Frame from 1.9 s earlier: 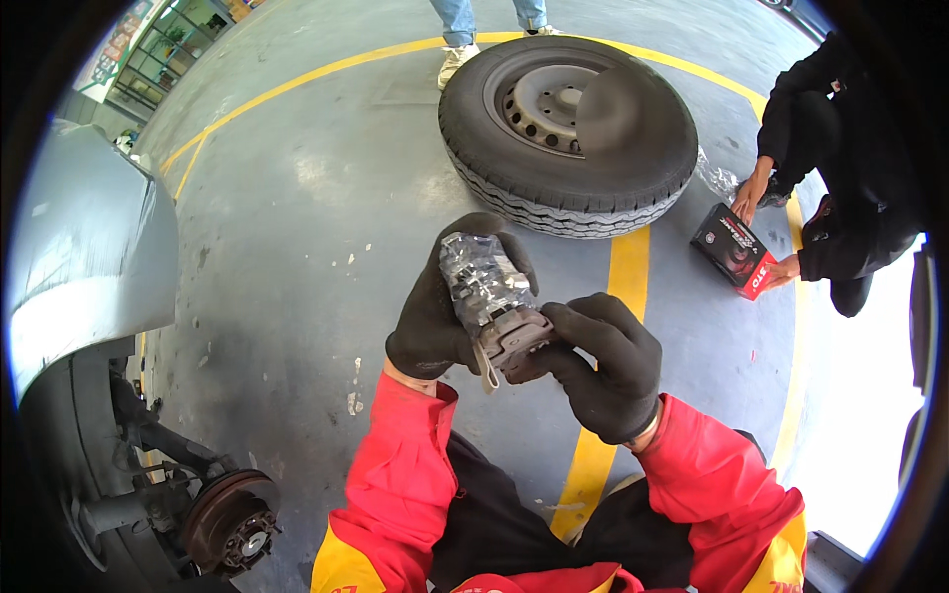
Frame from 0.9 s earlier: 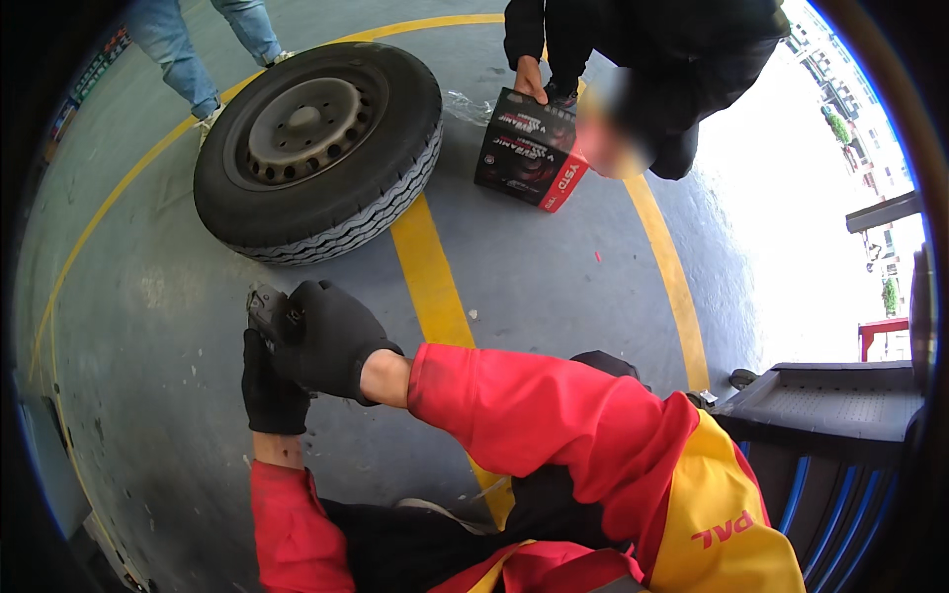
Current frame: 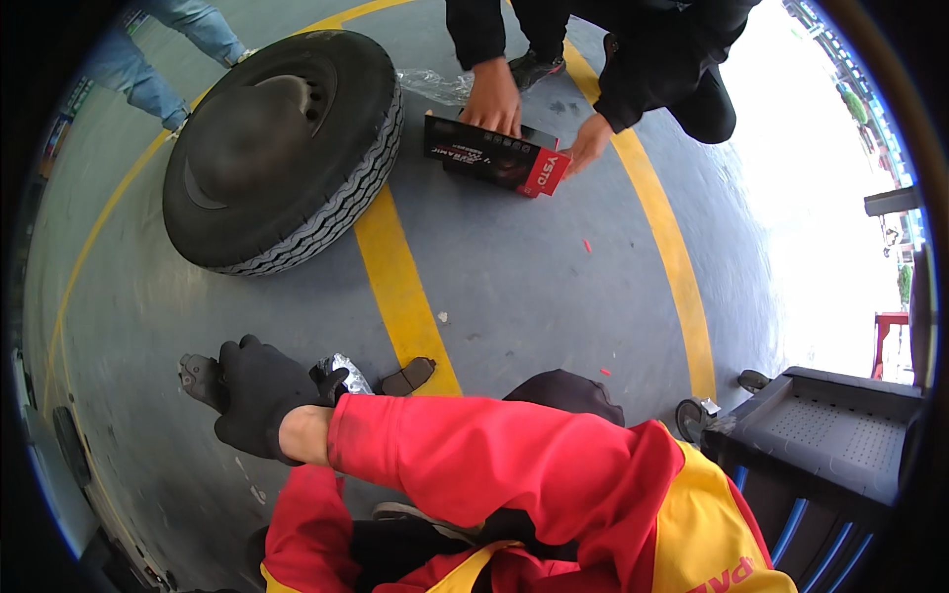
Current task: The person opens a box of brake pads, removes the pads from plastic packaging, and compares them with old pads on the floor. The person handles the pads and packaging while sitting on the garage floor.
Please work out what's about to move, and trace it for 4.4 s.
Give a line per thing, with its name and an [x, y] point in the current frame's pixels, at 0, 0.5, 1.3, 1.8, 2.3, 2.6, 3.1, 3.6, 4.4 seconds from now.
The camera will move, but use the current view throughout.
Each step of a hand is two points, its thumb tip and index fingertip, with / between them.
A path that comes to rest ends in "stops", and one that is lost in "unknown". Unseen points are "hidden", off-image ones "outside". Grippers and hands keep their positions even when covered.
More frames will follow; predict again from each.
plastic-wrapped pack of brake pads: [346, 375] [357, 375] [347, 378] [321, 355] [262, 296] [261, 307] [252, 346] [265, 328] [168, 378]
worn brake pad with metal clip: [205, 380] [202, 379] [204, 348] [228, 289] [259, 271] [279, 274] [343, 216] [324, 278] [225, 290]
left hand: [329, 381]/[324, 371] [322, 385]/[307, 375] [352, 363]/[327, 341] [365, 304]/[339, 271] [271, 293]/[234, 246] [254, 289]/[225, 244] [251, 314]/[209, 272] [240, 298]/[216, 265] [111, 388]/[125, 339]
right hand: [236, 409]/[234, 376] [237, 418]/[233, 378] [237, 383]/[236, 344] [266, 331]/[265, 252] [271, 319]/[277, 243] [294, 324]/[289, 244] [371, 259]/[333, 177] [326, 306]/[321, 270] [206, 364]/[200, 328]

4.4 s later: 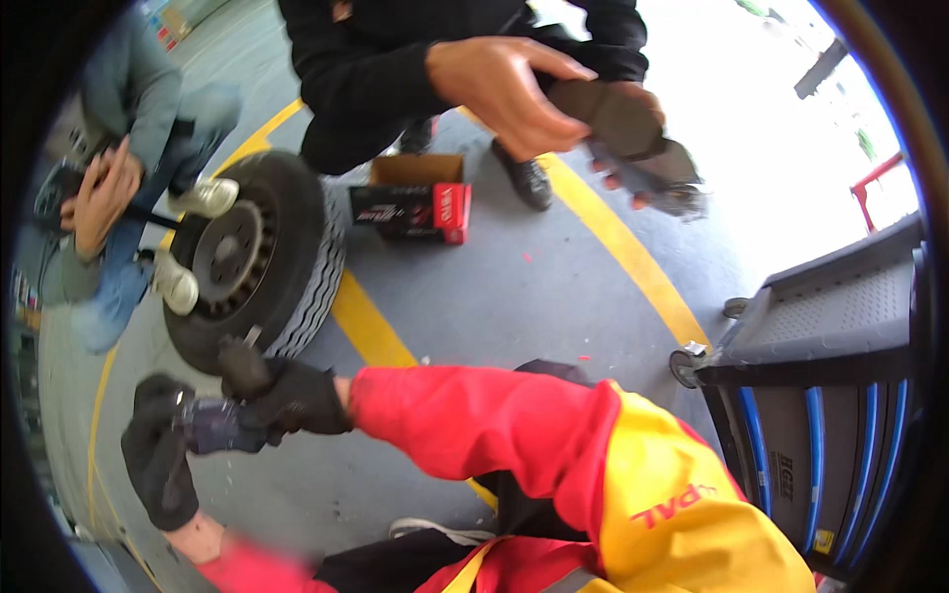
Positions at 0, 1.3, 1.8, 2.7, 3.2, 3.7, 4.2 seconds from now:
plastic-wrapped pack of brake pads: [216, 424] [240, 421] [221, 435] [211, 431] [199, 431] [211, 437] [210, 439]
worn brake pad with metal clip: [245, 366] [268, 365] [289, 354] [270, 365] [284, 383] [281, 382] [280, 391]
left hand: [176, 433]/[182, 405] [212, 423]/[205, 391] [226, 448]/[210, 396] [249, 456]/[193, 384] [243, 431]/[175, 405] [250, 433]/[176, 411] [258, 440]/[181, 414]
right hand: [241, 416]/[232, 398] [266, 411]/[255, 400] [266, 398]/[259, 387] [246, 409]/[244, 396] [265, 390]/[239, 355] [259, 389]/[241, 360] [259, 382]/[240, 364]

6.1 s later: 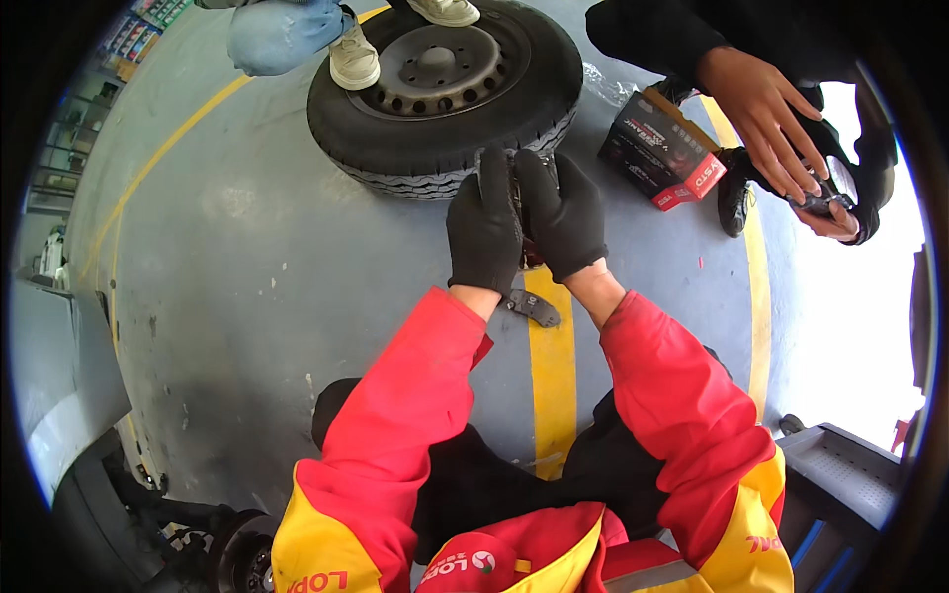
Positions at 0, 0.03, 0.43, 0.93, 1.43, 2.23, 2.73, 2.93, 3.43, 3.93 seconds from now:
plastic-wrapped pack of brake pads: [520, 211] [521, 211] [528, 221] [501, 214] [500, 233] [528, 257] [464, 338] [498, 306] [612, 275] [610, 258]
new brake pad with metal clip: hidden hidden hidden hidden hidden hidden [456, 354] [458, 338] [541, 292] [513, 298]
left hand: [524, 171]/[513, 181] [518, 167]/[508, 174] [493, 162]/[491, 150] [483, 148]/[507, 170] [514, 209]/[517, 195] [497, 303]/[501, 301] [427, 334]/[431, 323] [410, 347]/[423, 313] [566, 298]/[556, 248] [527, 322]/[507, 301]
right hand: [523, 157]/[525, 171] [516, 163]/[524, 172] [523, 190]/[540, 187] [485, 227]/[487, 194] [521, 265]/[504, 247] [575, 266]/[547, 261] [473, 331]/[430, 311] [532, 289]/[486, 261] [613, 329]/[602, 287] [609, 284]/[600, 247]

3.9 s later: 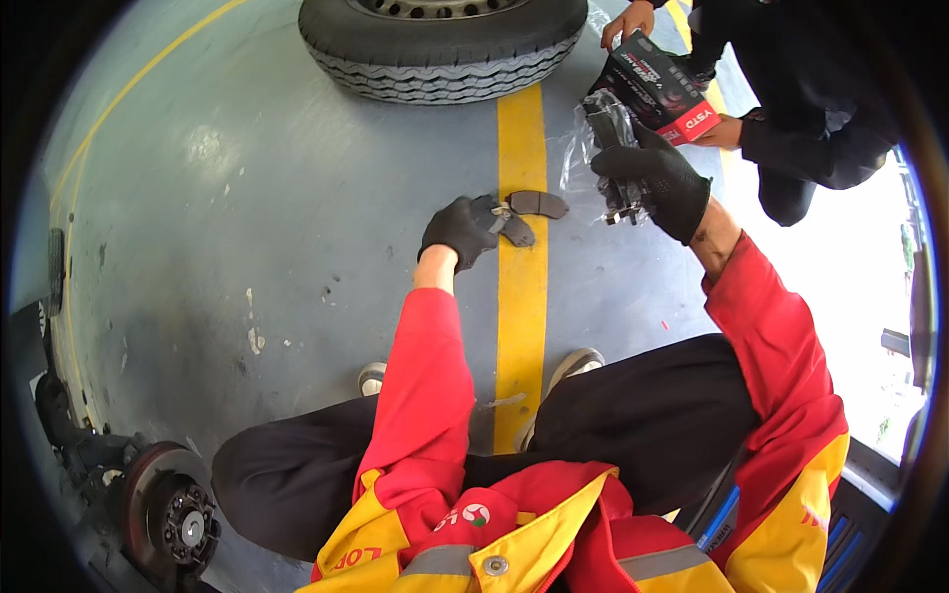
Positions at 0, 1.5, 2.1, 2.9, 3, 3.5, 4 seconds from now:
plastic-wrapped pack of brake pads: [608, 156] [610, 258] stops
worn brake pad with metal clip: [515, 228] [498, 226] [559, 245] [572, 245] [577, 245] [562, 267] [530, 239]
new brake pad with metal clip: [486, 213] [431, 241] [510, 226] [561, 235] [562, 234] [555, 238] [541, 213]
left hand: [500, 239]/[479, 218] [418, 226]/[433, 216] [501, 224]/[505, 206] [556, 201]/[553, 207] [547, 201]/[553, 205] [553, 211]/[572, 218] [509, 189]/[550, 196]
right hand: [606, 179]/[597, 146] [509, 247]/[527, 228] [567, 270]/[546, 258] [588, 272]/[549, 249] [593, 270]/[555, 249] [590, 246]/[582, 213] [527, 294]/[560, 244]

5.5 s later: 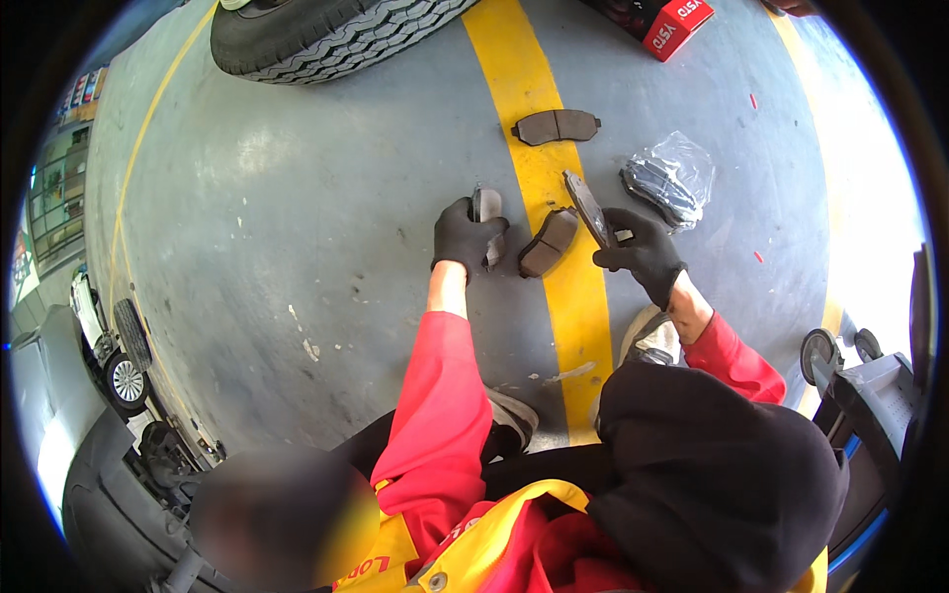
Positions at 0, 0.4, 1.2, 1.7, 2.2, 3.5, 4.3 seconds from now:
worn brake pad with metal clip: [590, 212] [604, 203] [562, 178] [584, 173] [550, 181] [629, 175] [555, 160]
new brake pad without clip: [488, 222] [486, 198] [540, 182] [564, 168] [517, 174] [583, 168] [530, 181]
left hand: [499, 224]/[485, 210] [471, 170]/[494, 164] [531, 168]/[553, 141] [591, 200]/[574, 116] [551, 226]/[547, 118] [623, 197]/[572, 106] [490, 114]/[556, 111]
right hand: [599, 256]/[595, 217] [610, 239]/[605, 217] [568, 235]/[586, 182] [579, 233]/[588, 172] [572, 250]/[588, 165] [634, 263]/[603, 195] [659, 181]/[606, 166]

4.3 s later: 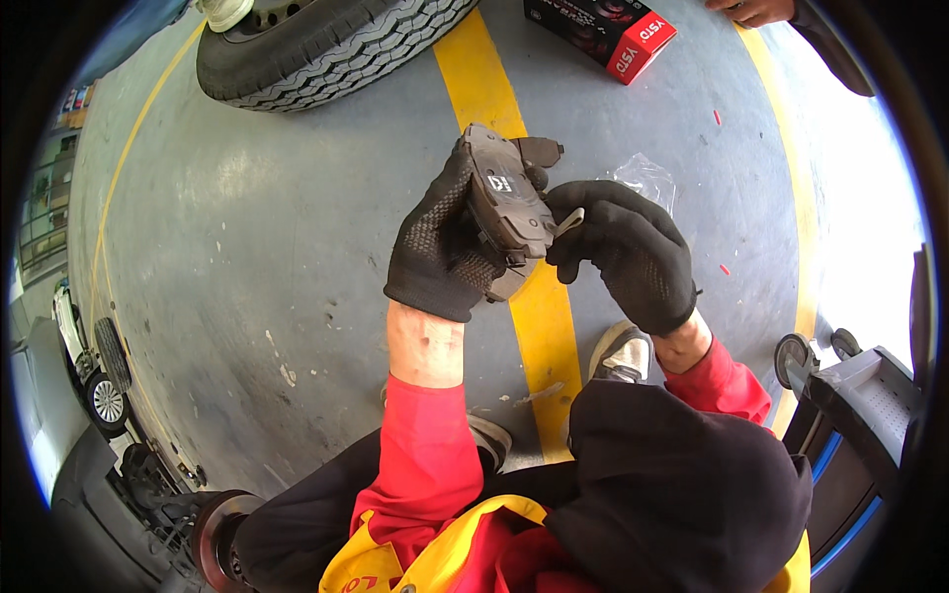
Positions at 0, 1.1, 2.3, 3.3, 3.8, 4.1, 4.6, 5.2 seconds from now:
worn brake pad with metal clip: [507, 190] [527, 198] [526, 209] [545, 180] [555, 183] [553, 189] [560, 207] [585, 230]
new brake pad without clip: [486, 211] [514, 213] [504, 225] [523, 183] [531, 184] [527, 191] [531, 208] [563, 238]
left hand: [445, 149]/[510, 141] [479, 153]/[530, 153] [464, 161]/[526, 151] [570, 206]/[506, 117] [579, 234]/[526, 124] [578, 244]/[535, 132] [582, 265]/[551, 144] [595, 252]/[578, 168]
right hand: [608, 204]/[557, 192] [589, 227]/[556, 193] [577, 256]/[547, 206] [573, 266]/[554, 183] [567, 279]/[565, 188] [566, 283]/[566, 196] [562, 267]/[561, 195] [558, 246]/[562, 171]

